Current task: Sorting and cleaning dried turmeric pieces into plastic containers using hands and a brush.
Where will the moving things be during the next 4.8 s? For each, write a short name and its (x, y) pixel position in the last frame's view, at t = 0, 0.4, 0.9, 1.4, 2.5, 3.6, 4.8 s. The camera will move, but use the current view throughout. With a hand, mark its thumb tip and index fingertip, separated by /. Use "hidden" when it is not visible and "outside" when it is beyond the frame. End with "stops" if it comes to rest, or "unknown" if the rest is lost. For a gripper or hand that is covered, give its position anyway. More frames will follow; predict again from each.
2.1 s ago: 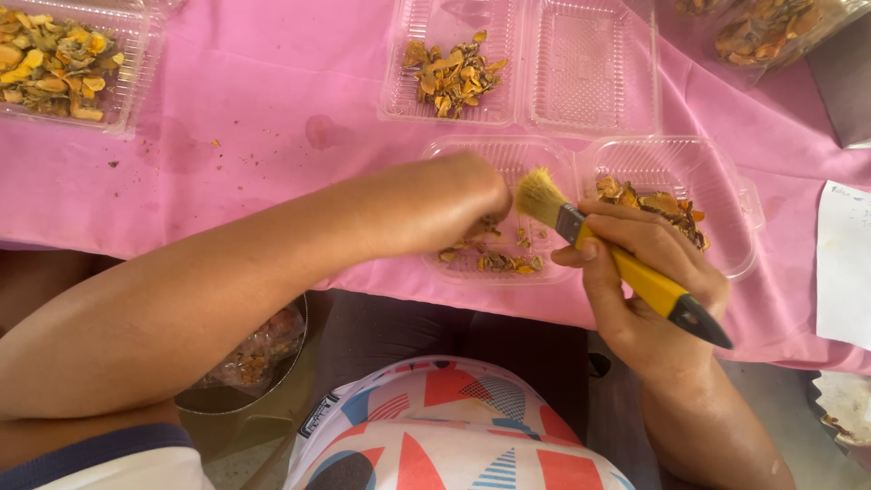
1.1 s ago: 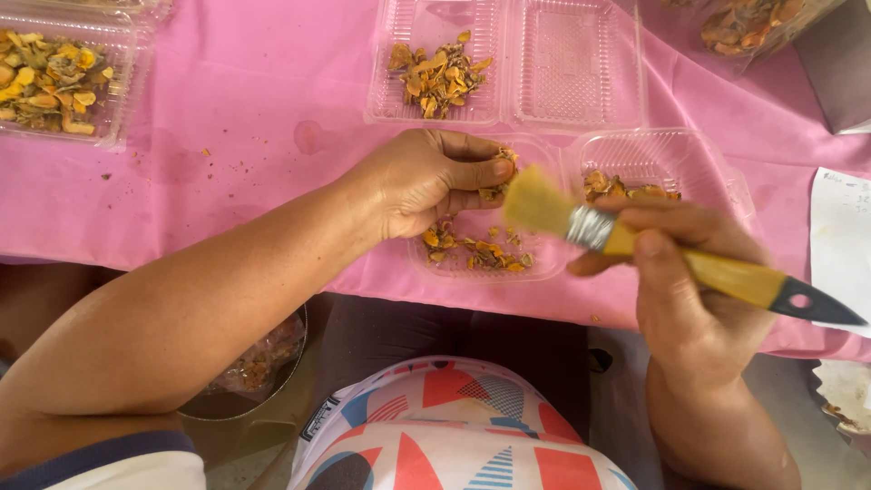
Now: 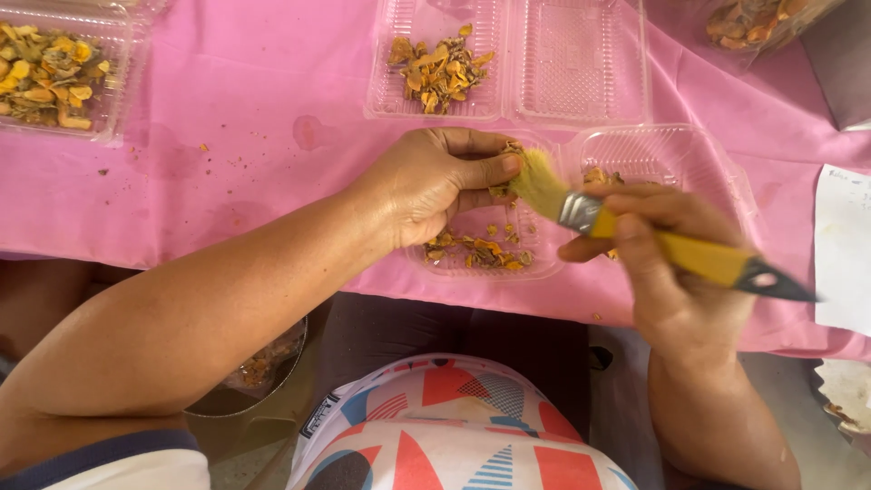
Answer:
yellow-handled paintbrush: (653, 242) (629, 253) (623, 251) (656, 242) (620, 229) (598, 234) (595, 233)
pinch of dried turmeric pieces: (510, 166) (464, 34) hidden hidden hidden hidden hidden
left hand: (513, 161)/(515, 149) (474, 54)/(473, 27) (398, 72)/(446, 74) (497, 149)/(485, 158) (491, 220)/(495, 225) (419, 241)/(435, 239) (411, 210)/(450, 188)
right hand: (638, 220)/(625, 203) (598, 223)/(590, 221) (595, 223)/(589, 218) (627, 212)/(615, 204) (598, 198)/(598, 194) (581, 204)/(580, 203) (579, 204)/(577, 203)

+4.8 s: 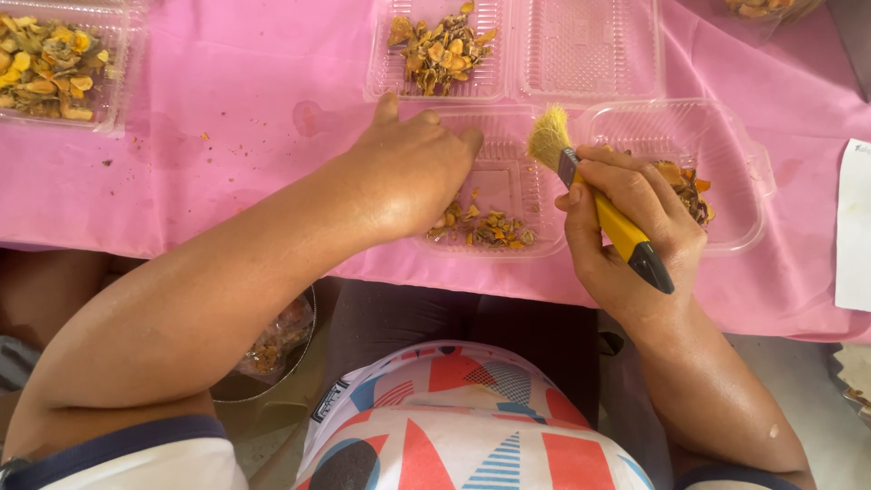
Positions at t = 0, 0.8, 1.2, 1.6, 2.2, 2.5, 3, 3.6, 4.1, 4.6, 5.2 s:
yellow-handled paintbrush: (604, 210) (600, 208) (600, 210) (599, 211) (595, 210) (594, 209) (593, 209) (602, 212) (652, 241) (659, 249) (743, 207)
pinch of dried turmeric pieces: hidden hidden hidden hidden hidden hidden hidden hidden (499, 168) (504, 148) (471, 9)
left hand: (414, 192)/(454, 168) (449, 219)/(461, 232) (515, 232)/(510, 232) (491, 234)/(489, 244) (432, 219)/(456, 225) (439, 219)/(448, 212) (461, 230)/(466, 241) (437, 231)/(454, 219) (506, 171)/(520, 149) (505, 154)/(509, 140) (477, 21)/outside
right hand: (587, 181)/(585, 179) (584, 182)/(583, 180) (583, 181)/(584, 180) (581, 180)/(580, 178) (578, 182)/(577, 183) (578, 181)/(577, 183) (577, 181)/(577, 181) (585, 183)/(584, 183) (624, 217)/(613, 201) (627, 223)/(610, 203) (722, 172)/(716, 159)

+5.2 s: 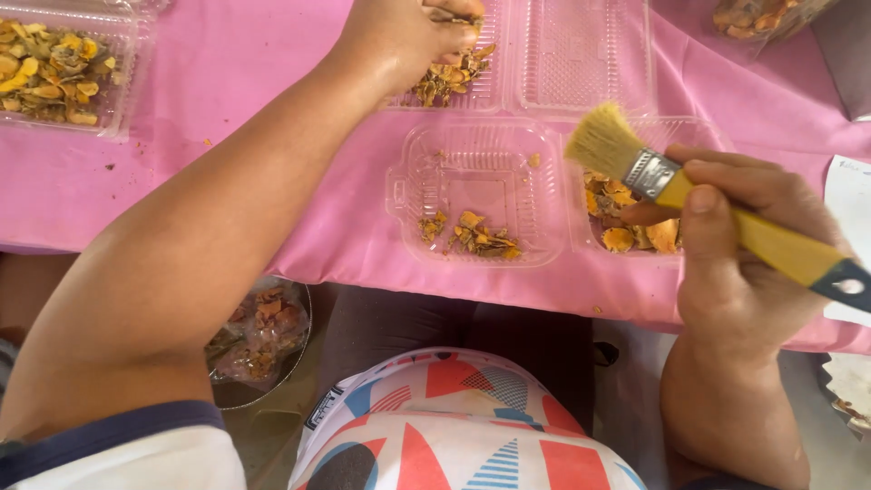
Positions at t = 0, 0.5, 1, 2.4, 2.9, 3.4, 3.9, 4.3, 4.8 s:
yellow-handled paintbrush: (728, 220) (706, 223) (637, 257) (633, 291) (619, 276) (630, 250) (551, 244) (567, 245) (624, 203)
rounded clear plastic clamshell container: (568, 191) (568, 191) (568, 191) (562, 213) (562, 198) (562, 198) (575, 202) (582, 200) (572, 193)
left hand: (476, 39)/(480, 15) (423, 84)/(444, 60) (483, 80)/(459, 60) (506, 132)/(509, 149) (431, 56)/(430, 60) (381, 180)/(377, 166) (412, 199)/(416, 193) (416, 194)/(419, 189) (398, 179)/(393, 148)
right hand: (707, 187)/(702, 174) (670, 190)/(664, 181) (599, 236)/(590, 240) (589, 274)/(580, 269) (584, 256)/(571, 252) (591, 228)/(590, 206) (510, 235)/(501, 226) (518, 239)/(509, 222) (582, 195)/(582, 177)

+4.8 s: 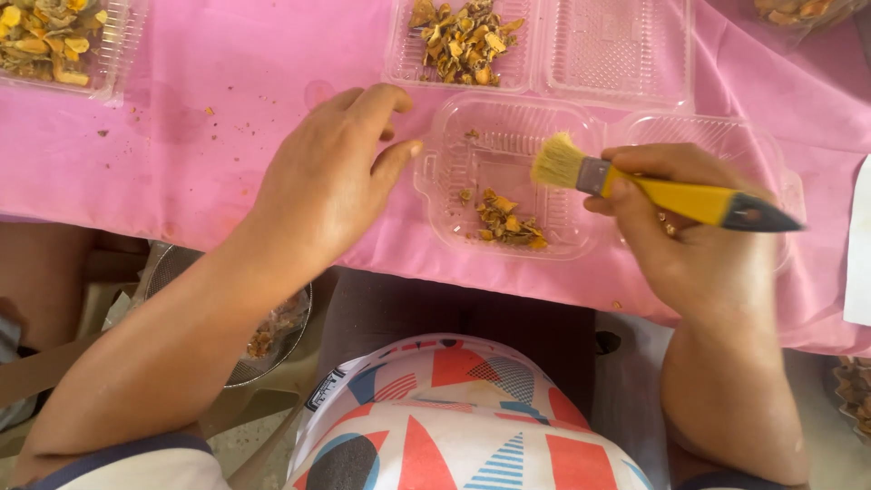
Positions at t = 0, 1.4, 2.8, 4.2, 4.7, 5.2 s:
yellow-handled paintbrush: (660, 195) (636, 194) (692, 196) (720, 210) (710, 209) (702, 202)
pinch of dried turmeric pieces: (501, 214) (501, 214) (508, 184) (509, 63) hidden hidden
left hand: (416, 158)/(411, 124) (471, 227)/(486, 212) (502, 199)/(528, 202) (522, 77)/(523, 78) unknown
right hand: (616, 184)/(616, 165) (596, 175)/(600, 164) (644, 169)/(647, 151) (690, 185)/(685, 170) (671, 184)/(664, 169) (658, 178)/(656, 166)

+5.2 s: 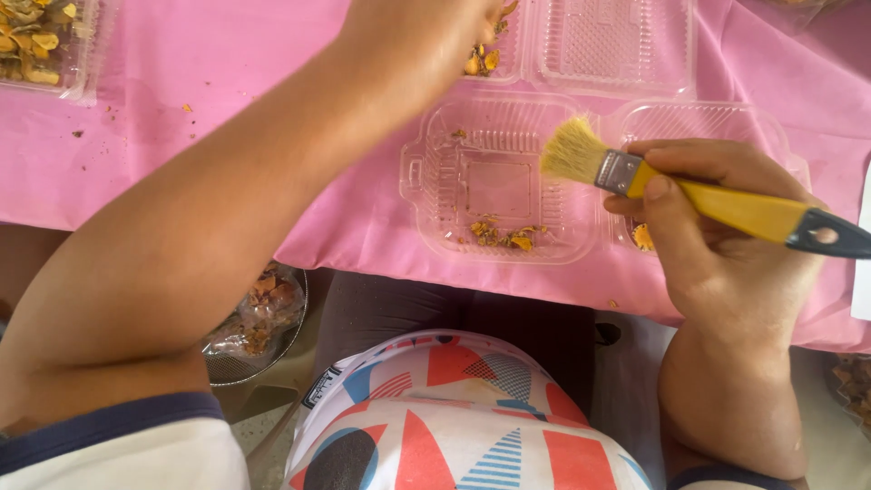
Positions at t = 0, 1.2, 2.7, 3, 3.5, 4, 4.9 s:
yellow-handled paintbrush: (701, 199) (658, 196) (738, 191) (680, 244) (662, 232) (671, 224) (642, 216)
pinch of dried turmeric pieces: (504, 235) hidden (494, 177) (516, 143) hidden hidden hidden
left hand: (497, 47)/(464, 55) (453, 218)/(464, 238) (494, 194)/(514, 201) (522, 135)/(532, 125) unknown
right hand: (655, 173)/(653, 160) (614, 176)/(610, 159) (713, 168)/(718, 147) (659, 216)/(668, 185) (619, 200)/(621, 181) (626, 192)/(626, 176) (603, 197)/(601, 178)

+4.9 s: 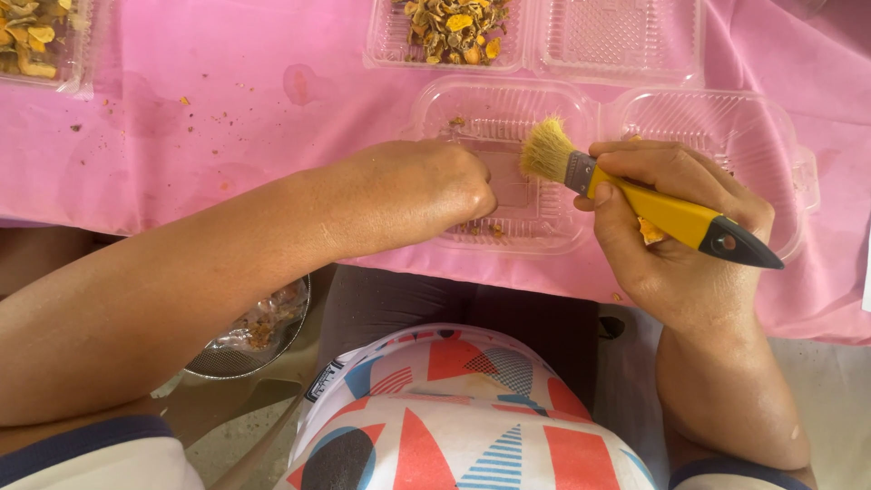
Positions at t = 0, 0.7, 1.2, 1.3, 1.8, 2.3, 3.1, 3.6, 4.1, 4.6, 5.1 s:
yellow-handled paintbrush: (646, 203) (730, 214) (723, 213) (718, 215) (749, 220) (638, 214) (851, 222) outside (783, 66) (620, 103) (716, 230)
rounded clear plastic clamshell container: (602, 169) (602, 169) (601, 154) (600, 153) (604, 158) (604, 158) (572, 180) (425, 205) (395, 197) (276, 152) (229, 71)
rectangular clear plastic clamshell container: (532, 19) (532, 19) (532, 19) (532, 19) (532, 19) (532, 19) (532, 19) (532, 19) (532, 19) outside (660, 113)
pinch of dried turmeric pieces: hidden hidden hidden hidden (493, 150) outside hidden hidden hidden hidden hidden
left hand: (431, 211)/(430, 226) (435, 173)/(465, 199) (447, 181)/(444, 190) (442, 180)/(449, 189) (474, 154)/(492, 169) outside (437, 265)/(449, 265) (356, 309)/(364, 215) (383, 273)/(429, 230) (257, 238)/(319, 187) (252, 146)/(294, 123)
right hand: (607, 183)/(605, 164) (690, 181)/(697, 152) (679, 180)/(687, 154) (677, 181)/(683, 154) (703, 188)/(716, 158) (605, 189)/(606, 176) (817, 192)/(830, 158) outside (740, 59)/(739, 28) (640, 125)/(603, 100) (747, 242)/(677, 215)

